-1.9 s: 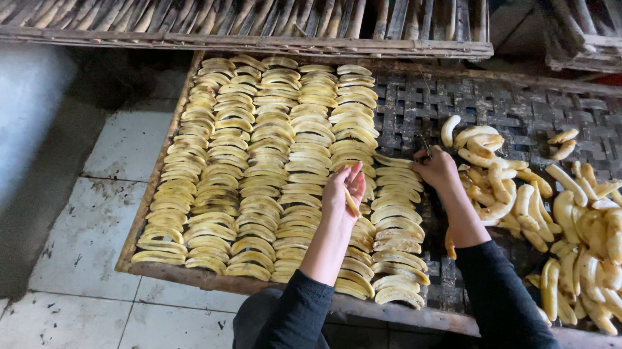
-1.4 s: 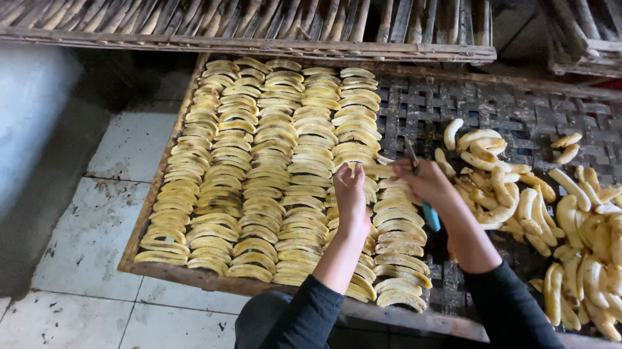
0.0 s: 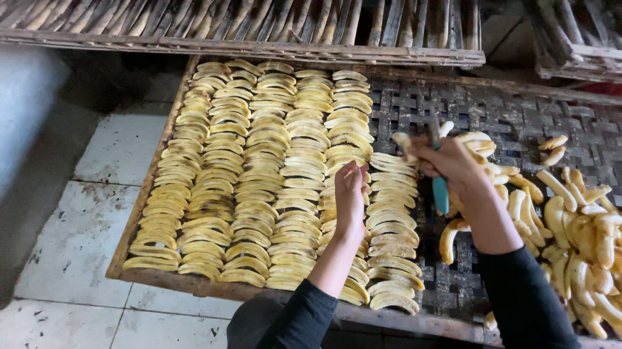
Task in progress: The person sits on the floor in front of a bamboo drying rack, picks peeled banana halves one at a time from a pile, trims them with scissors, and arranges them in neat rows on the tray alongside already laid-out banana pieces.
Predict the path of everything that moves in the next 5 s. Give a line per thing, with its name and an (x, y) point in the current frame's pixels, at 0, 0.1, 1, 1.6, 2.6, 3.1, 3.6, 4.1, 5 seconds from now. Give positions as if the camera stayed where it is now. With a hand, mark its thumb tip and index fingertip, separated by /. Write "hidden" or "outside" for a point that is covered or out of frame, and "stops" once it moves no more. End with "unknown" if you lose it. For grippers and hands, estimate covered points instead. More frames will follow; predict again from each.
teal-handled knife: (437, 173) (412, 198) (421, 222) (441, 204) (428, 187) (408, 204) (569, 217) (505, 213) (382, 205)
small soft peeled banana: (406, 145) (381, 166) (358, 195) (370, 198) (395, 179) (376, 201) (544, 173) outside outside
short pale peeled banana: (445, 129) (445, 129) (445, 129) (445, 129) (445, 129) (445, 129) (445, 129) (445, 129) (340, 180)
left hand: (353, 169)/(354, 162) (343, 165)/(352, 152) (347, 172)/(355, 173) (356, 178)/(372, 174) (365, 191)/(354, 182) (361, 174)/(360, 160) (389, 186)/(386, 173) (381, 186)/(380, 180) (313, 158)/(330, 148)
right hand: (416, 149)/(412, 148) (394, 166)/(384, 165) (371, 202)/(369, 184) (381, 188)/(381, 172) (402, 168)/(401, 171) (378, 189)/(383, 201) (538, 180)/(543, 189) (493, 129)/(501, 124) (359, 188)/(360, 182)

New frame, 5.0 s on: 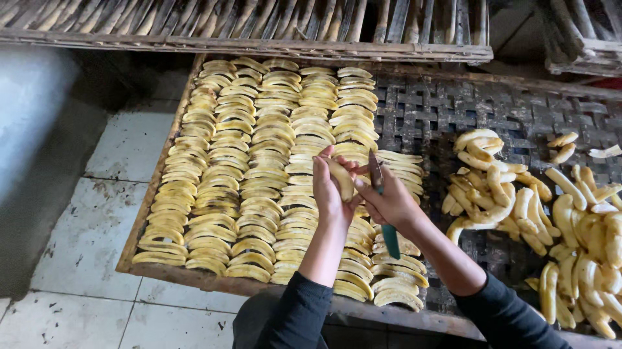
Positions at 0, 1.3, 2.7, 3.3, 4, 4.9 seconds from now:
teal-handled knife: (382, 204) (421, 200) (384, 184) (392, 185) (400, 186) hidden
short pale peeled banana: (341, 178) (355, 185) (369, 200) (352, 196) (354, 175) (400, 135)
left hand: (314, 157)/(332, 147) (338, 159)/(348, 164) (357, 170)/(384, 177) (341, 179)/(355, 175) (350, 166)/(341, 156) (351, 172)/(344, 164)
right hand: (359, 186)/(361, 181) (367, 191)/(362, 170) (383, 194)/(369, 178) (397, 138)/(396, 131) (366, 183)/(368, 178) (469, 120)/(482, 116)

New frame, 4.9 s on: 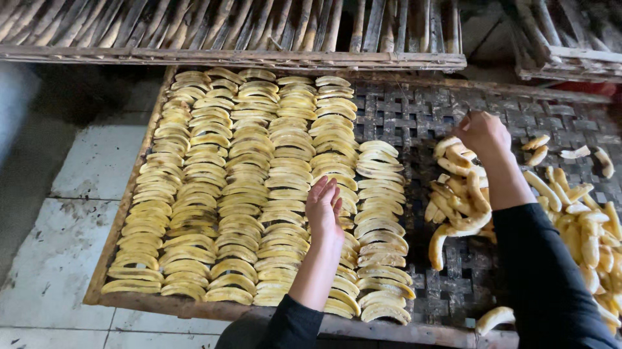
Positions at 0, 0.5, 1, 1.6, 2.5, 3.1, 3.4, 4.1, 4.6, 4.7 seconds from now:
teal-handled knife: hidden hidden (508, 155) (471, 150) (421, 162) (348, 238) (344, 232) (353, 208) (369, 188) (371, 182)
long peeled banana: (447, 143) (447, 143) (444, 145) (436, 140) (332, 201) (316, 204) (318, 202) (338, 203) (355, 208) (356, 208)
left hand: (332, 185)/(325, 177) (334, 188)/(330, 183) (341, 191)/(338, 186) (365, 182)/(354, 172) (302, 180)/(310, 164) (275, 183)/(285, 175) (280, 181)/(290, 173) (311, 174)/(325, 171) (343, 177)/(360, 166) (343, 177)/(363, 166)
right hand: (445, 129)/(458, 124) (467, 148)/(481, 125) (454, 140)/(438, 131) (439, 157)/(463, 161) (414, 148)/(422, 163) (354, 250)/(344, 218) (355, 242)/(344, 213) (353, 217)/(346, 192) (367, 196)/(364, 171) (368, 190)/(371, 163)

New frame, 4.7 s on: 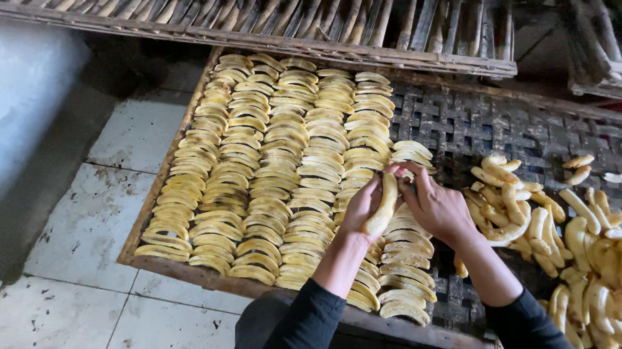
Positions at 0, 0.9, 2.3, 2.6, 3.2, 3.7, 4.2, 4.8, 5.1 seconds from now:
teal-handled knife: (404, 180) (442, 137) (410, 180) (447, 129) (447, 124) (503, 120) (498, 163) (393, 207) (372, 224)
long peeled banana: (385, 205) (363, 203) (368, 175) (409, 120) (413, 124) stops
thick yellow peeled banana: hidden hidden hidden hidden (495, 159) (495, 159) (488, 164) (359, 186) (353, 192)
left hand: (375, 173)/(397, 165) (352, 184)/(364, 181) (350, 177)/(343, 172) (357, 180)/(345, 175) (360, 182)/(353, 178) (361, 183)/(355, 180) (370, 186)/(368, 182) (316, 164)/(330, 147) (302, 172)/(322, 155)
right hand: (401, 188)/(406, 162) (423, 142)/(430, 135) (394, 174)/(388, 176) (430, 121)/(429, 122) (431, 123)/(425, 121) (482, 127)/(488, 130) (481, 171)/(493, 156) (379, 198)/(374, 210) (384, 236)/(385, 213)

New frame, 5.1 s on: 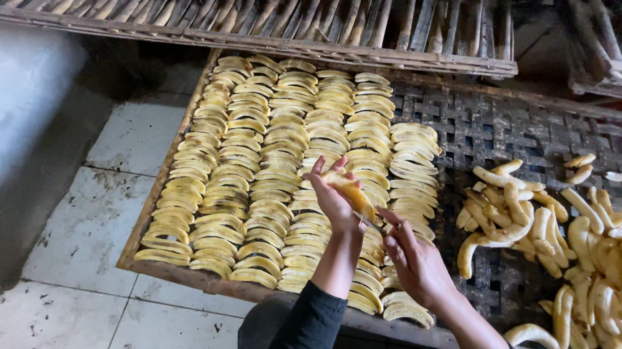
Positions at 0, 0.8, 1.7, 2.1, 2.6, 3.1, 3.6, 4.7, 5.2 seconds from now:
teal-handled knife: (374, 227) (381, 215) (410, 182) (424, 167) (417, 183) (442, 105) (451, 118) (401, 169) (445, 114)
thick yellow peeled banana: (354, 194) (364, 195) (378, 204) (382, 201) (369, 209) (358, 173) (363, 173) (359, 162) (408, 99)
left hand: (303, 175)/(322, 157) (329, 166)/(344, 166) (364, 170)/(380, 170) (367, 170)/(394, 168) (356, 169)/(395, 165) (343, 174)/(333, 170) (354, 167)/(331, 159) (346, 171)/(343, 164) (357, 171)/(348, 161)
right hand: (386, 239)/(386, 216) (386, 227)/(382, 196) (400, 198)/(393, 176) (413, 184)/(416, 150) (416, 199)/(411, 178) (421, 114)/(427, 108) (438, 107)/(436, 114) (382, 171)/(379, 168) (427, 97)/(427, 98)

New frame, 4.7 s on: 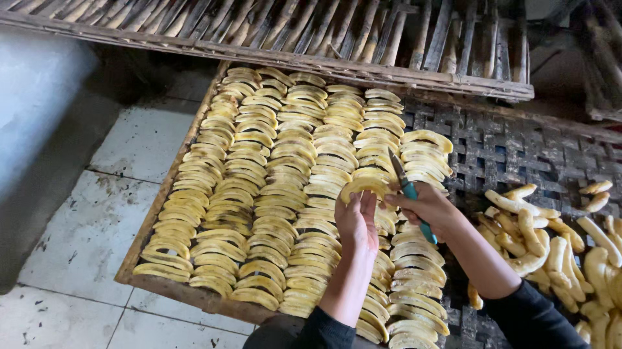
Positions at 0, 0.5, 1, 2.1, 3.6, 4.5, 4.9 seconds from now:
teal-handled knife: (410, 194) (457, 138) (470, 142) (467, 169) (513, 201) (532, 275) (464, 253)
thick yellow peeled banana: (367, 185) (419, 121) (432, 126) (423, 122) (437, 127) stops
curved peeled banana: hidden hidden hidden hidden (529, 260) (523, 268) (432, 246)
left hand: (353, 192)/(350, 184) (365, 193)/(355, 182) (370, 193)/(366, 183) (370, 198)/(367, 187) (383, 209)/(386, 203) (392, 214)/(396, 209) (407, 209)/(428, 191)
right hand: (391, 195)/(387, 191) (439, 119)/(438, 120) (448, 126)/(447, 124) (417, 140)/(419, 134) (503, 207)/(508, 191) (532, 286)/(531, 262) (433, 256)/(434, 260)

